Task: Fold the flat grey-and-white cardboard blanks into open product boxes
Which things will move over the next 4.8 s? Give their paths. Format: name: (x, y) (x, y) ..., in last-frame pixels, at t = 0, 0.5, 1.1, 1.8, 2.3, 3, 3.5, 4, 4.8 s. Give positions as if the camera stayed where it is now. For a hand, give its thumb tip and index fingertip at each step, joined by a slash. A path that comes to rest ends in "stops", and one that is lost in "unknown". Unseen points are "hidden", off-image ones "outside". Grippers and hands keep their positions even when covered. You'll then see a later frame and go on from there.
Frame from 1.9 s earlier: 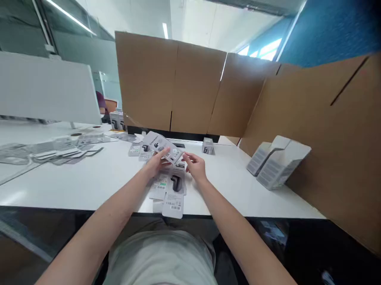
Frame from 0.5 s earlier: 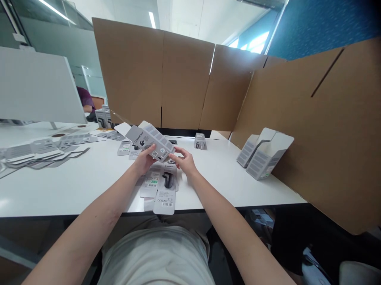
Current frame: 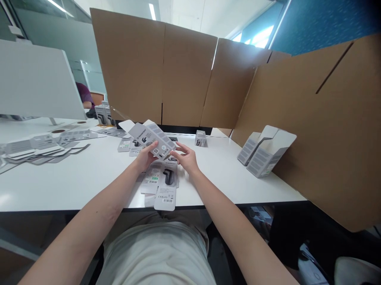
grey-and-white product box: (154, 139) (158, 146) (162, 137) (176, 151) (178, 148) hidden hidden hidden hidden
left hand: (158, 141)/(163, 141) (158, 141)/(164, 146) (170, 152)/(166, 143) (174, 173)/(174, 154) (175, 176)/(171, 160) stops
right hand: (168, 152)/(173, 143) (168, 155)/(168, 155) (171, 150)/(176, 140) (168, 161)/(173, 151) (170, 157)/(177, 148) unknown

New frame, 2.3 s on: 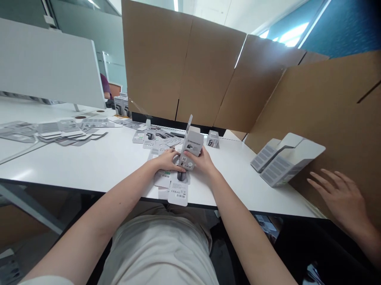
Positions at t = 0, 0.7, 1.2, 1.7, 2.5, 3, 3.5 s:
grey-and-white product box: (291, 162) (291, 162) (291, 162) (291, 162) hidden hidden (340, 203)

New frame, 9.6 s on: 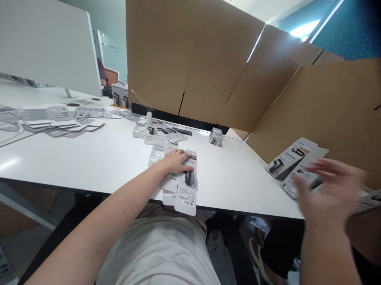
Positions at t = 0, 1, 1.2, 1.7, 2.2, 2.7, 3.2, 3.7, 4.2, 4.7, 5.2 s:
grey-and-white cardboard box blank: (183, 181) (201, 131) (188, 130) (173, 138) (180, 142) (183, 145) (178, 142) (183, 141) (183, 145) (183, 138) (176, 139)
left hand: (193, 169)/(190, 158) (175, 128)/(178, 137) (175, 126)/(179, 133) (171, 133)/(168, 132) (185, 139)/(185, 140) (182, 131)/(184, 140) (182, 134)/(174, 131) (187, 135)/(180, 132) (181, 131)/(174, 129) (186, 130)/(186, 137) (177, 127)/(179, 134)
right hand: (291, 174)/(301, 150) (226, 136)/(213, 140) (211, 132)/(202, 138) (191, 153)/(199, 136) (189, 155)/(181, 143) (186, 157)/(183, 145) (197, 155)/(192, 139) (194, 147)/(195, 145) (192, 149)/(193, 151) (196, 149)/(193, 143) (190, 155)/(192, 155)

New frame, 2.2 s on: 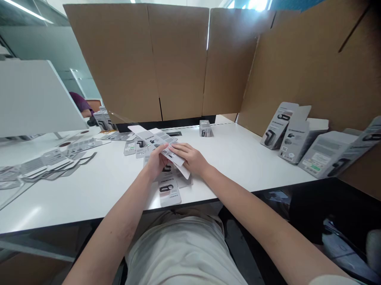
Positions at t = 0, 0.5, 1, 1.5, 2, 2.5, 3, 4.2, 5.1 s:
grey-and-white cardboard box blank: (164, 148) (168, 150) (164, 148) (168, 146) (169, 149) (167, 143) (162, 146) (170, 137) (163, 143)
left hand: (167, 144)/(171, 145) (162, 138)/(171, 145) (165, 140)/(159, 139) (170, 140)/(164, 138) (162, 137)/(158, 137) (167, 135)/(171, 141) (157, 135)/(164, 140) (155, 134)/(167, 136) (153, 135)/(162, 137)
right hand: (178, 157)/(166, 149) (175, 160)/(167, 150) (186, 155)/(177, 141) (179, 148)/(181, 146) (177, 151)/(181, 152) (180, 150)/(178, 145) (178, 157)/(182, 156) (184, 147)/(188, 152) (180, 152)/(182, 157)

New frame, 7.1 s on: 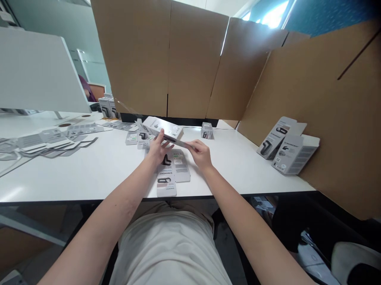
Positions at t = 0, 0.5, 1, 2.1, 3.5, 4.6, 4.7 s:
grey-and-white cardboard box blank: (166, 131) (155, 135) (156, 135) (158, 133) (170, 136) (175, 139) (181, 140)
left hand: (165, 128)/(164, 131) (157, 126)/(164, 131) (162, 127)/(169, 133) (161, 128)/(162, 131) (178, 136)/(181, 139) (180, 142)/(182, 142) (186, 151)/(185, 142)
right hand: (185, 144)/(183, 146) (179, 152)/(181, 154) (175, 160)/(176, 160) (189, 140)/(187, 151) (179, 151)/(186, 134) (185, 145)/(182, 138) (186, 142)/(184, 138)

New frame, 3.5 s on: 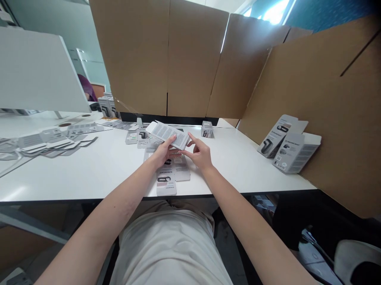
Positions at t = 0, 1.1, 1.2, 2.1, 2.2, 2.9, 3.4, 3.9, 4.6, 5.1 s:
grey-and-white cardboard box blank: (169, 135) (175, 138) (180, 138) (329, 162) (328, 161) (324, 161) stops
grey-and-white cardboard box blank: (171, 170) (171, 170) (171, 170) (171, 170) (171, 170) (171, 170) (168, 167) (173, 167) (184, 125) (180, 153)
left hand: (178, 135)/(181, 138) (180, 141)/(182, 141) (186, 150)/(185, 141) (188, 165)/(185, 161) (188, 166)/(185, 162) (171, 143)/(172, 141) (177, 158)/(165, 147) (176, 146)/(167, 140) (163, 129)/(162, 132) (174, 136)/(172, 139)
right hand: (178, 150)/(185, 133) (184, 144)/(182, 137) (186, 141)/(184, 137) (309, 167)/(343, 170) (302, 168)/(336, 171) (200, 165)/(198, 154) (175, 164)/(179, 146) (177, 153)/(184, 143) (188, 135)/(189, 141) (186, 146)/(183, 140)

